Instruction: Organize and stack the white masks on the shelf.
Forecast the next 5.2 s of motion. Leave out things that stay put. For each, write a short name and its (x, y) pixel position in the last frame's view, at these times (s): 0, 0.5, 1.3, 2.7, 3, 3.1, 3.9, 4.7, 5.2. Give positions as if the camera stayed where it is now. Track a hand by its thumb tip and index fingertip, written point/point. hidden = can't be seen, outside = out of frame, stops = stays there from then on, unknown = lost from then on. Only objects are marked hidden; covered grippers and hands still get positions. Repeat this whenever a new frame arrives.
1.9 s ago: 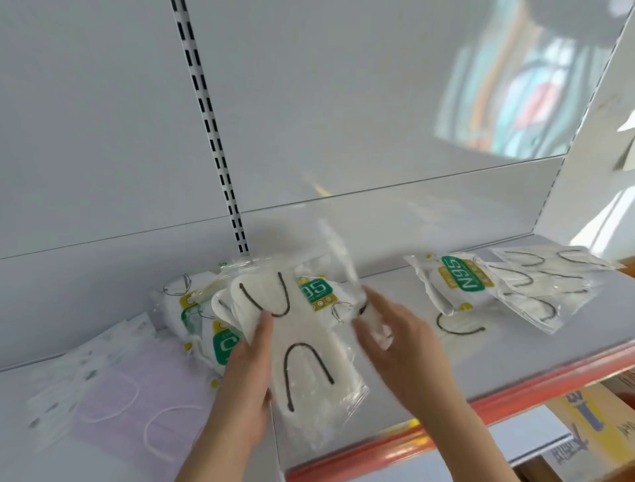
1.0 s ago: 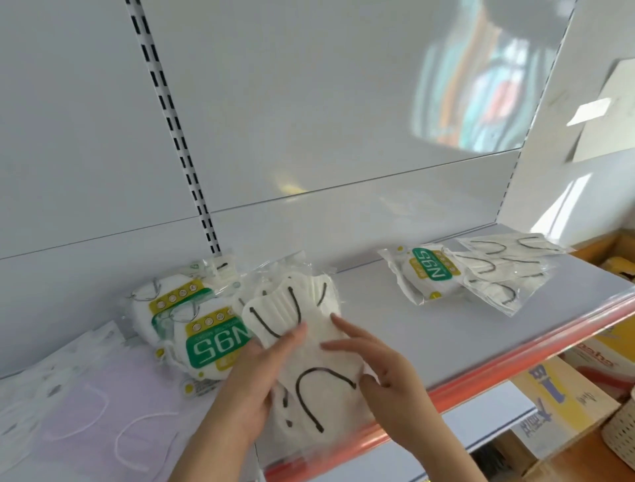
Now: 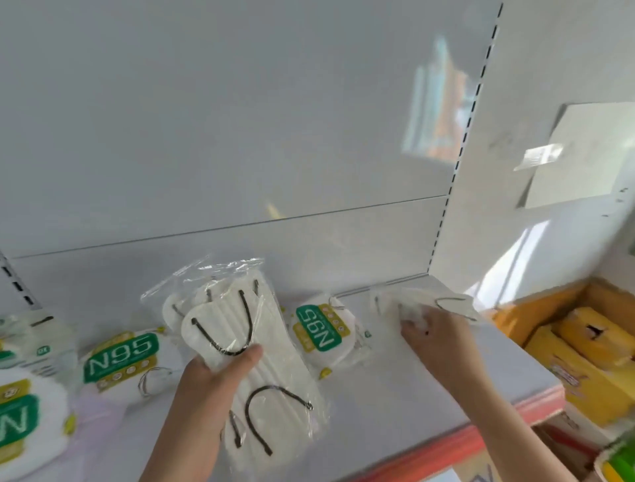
stack of white masks with black loops: (248, 368) (278, 356) (309, 348) outside outside hidden hidden hidden hidden
few wrapped white masks with black loops: (407, 310) (344, 336) hidden hidden hidden hidden hidden hidden hidden
left hand: (261, 342)/(254, 336) (302, 345)/(297, 328) (306, 314)/(307, 301) outside unknown
right hand: (409, 323)/(425, 338) (403, 275)/(368, 284) (307, 362)/(318, 283) outside outside outside unknown

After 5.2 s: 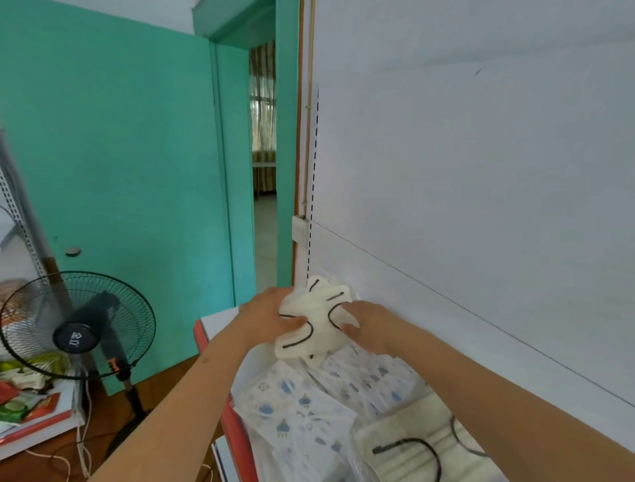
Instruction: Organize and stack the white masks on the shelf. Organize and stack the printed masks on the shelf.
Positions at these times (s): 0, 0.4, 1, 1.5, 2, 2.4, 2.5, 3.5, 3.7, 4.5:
left hand: (304, 315)/(291, 289) outside unknown
right hand: (340, 320)/(342, 301) outside unknown

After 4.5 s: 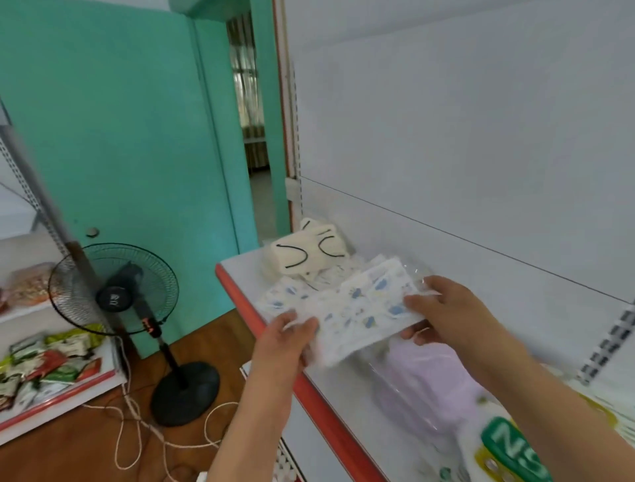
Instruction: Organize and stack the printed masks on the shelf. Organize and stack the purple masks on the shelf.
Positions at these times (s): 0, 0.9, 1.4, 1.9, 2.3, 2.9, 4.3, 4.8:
bunch of blue-printed masks: (357, 310) (362, 271) stops
left hand: (311, 313)/(303, 306) (353, 229)/(352, 218) outside unknown
right hand: (404, 298)/(400, 296) (420, 233)/(426, 236) unknown

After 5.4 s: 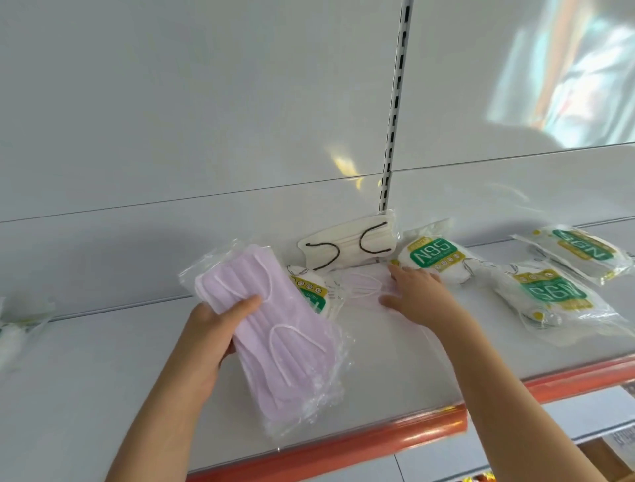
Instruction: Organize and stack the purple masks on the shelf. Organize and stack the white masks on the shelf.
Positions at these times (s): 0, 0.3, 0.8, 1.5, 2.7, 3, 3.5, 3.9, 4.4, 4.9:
stack of purple masks: (273, 333) (264, 332) (239, 341) (176, 328) outside stops
single wrapped purple mask: (369, 286) (386, 259) hidden hidden hidden hidden hidden hidden hidden hidden
single white mask with black loops: (347, 245) (347, 245) (335, 252) hidden hidden (261, 345) (376, 310) (415, 287) (239, 267) outside
left hand: (261, 299)/(260, 288) (250, 290)/(255, 282) (224, 304)/(220, 291) (183, 317)/(182, 294) outside (145, 349)/(155, 323) (350, 316)/(359, 300) (408, 299)/(386, 290) (231, 304)/(236, 297) outside
right hand: (382, 297)/(392, 277) (376, 254)/(387, 263) (351, 257)/(355, 229) (178, 302)/(209, 227) outside (227, 247)/(244, 232) (388, 331)/(408, 322) (424, 305)/(429, 291) (260, 252)/(263, 256) outside

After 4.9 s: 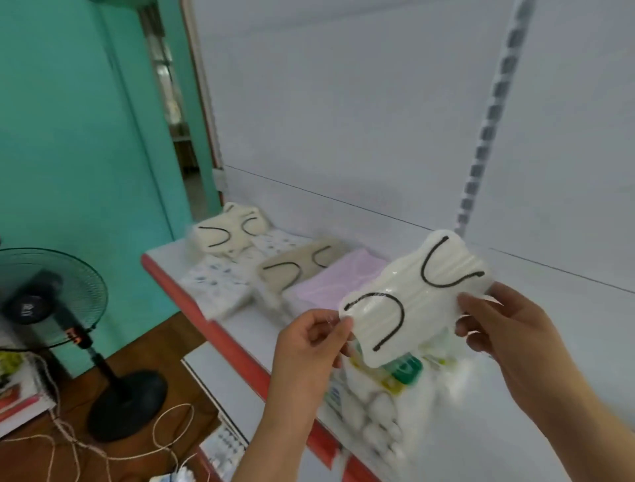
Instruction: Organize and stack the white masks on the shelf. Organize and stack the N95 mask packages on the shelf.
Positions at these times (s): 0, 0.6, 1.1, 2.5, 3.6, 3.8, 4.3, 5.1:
single white mask with black loops: (415, 296) (235, 214) (234, 227) stops
N95 mask package: hidden hidden hidden outside (521, 428) (491, 399) stops
N95 mask package: hidden hidden hidden hidden (544, 382) (518, 366) (527, 365) (527, 365)
left hand: (347, 322)/(345, 325) (197, 216)/(201, 216) (317, 223)/(311, 203) outside (423, 364)/(417, 340) (414, 356)/(410, 353) outside unknown
right hand: (462, 299)/(455, 302) (284, 207)/(289, 202) (382, 189)/(375, 200) unknown

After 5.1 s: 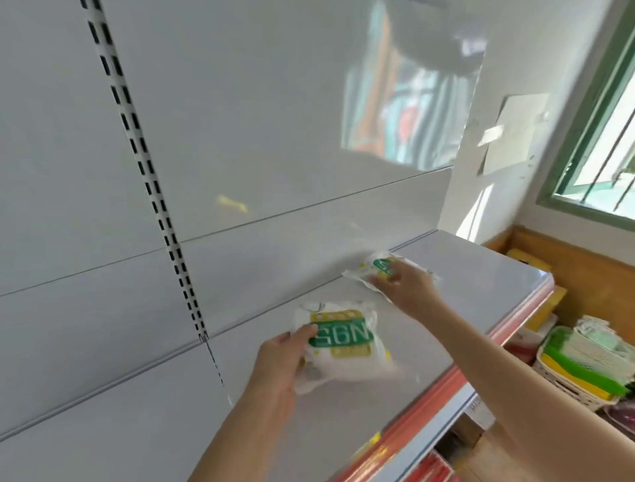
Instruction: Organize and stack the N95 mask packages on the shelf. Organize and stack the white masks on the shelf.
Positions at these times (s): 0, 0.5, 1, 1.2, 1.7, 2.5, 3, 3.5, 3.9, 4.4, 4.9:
N95 mask package: (340, 338) (272, 355) outside outside hidden hidden hidden hidden hidden hidden hidden
N95 mask package: (389, 270) (285, 304) outside outside hidden hidden hidden hidden hidden hidden hidden
left hand: (316, 333)/(317, 333) (228, 324)/(251, 334) outside unknown
right hand: (370, 281)/(392, 266) (293, 320)/(288, 287) outside unknown

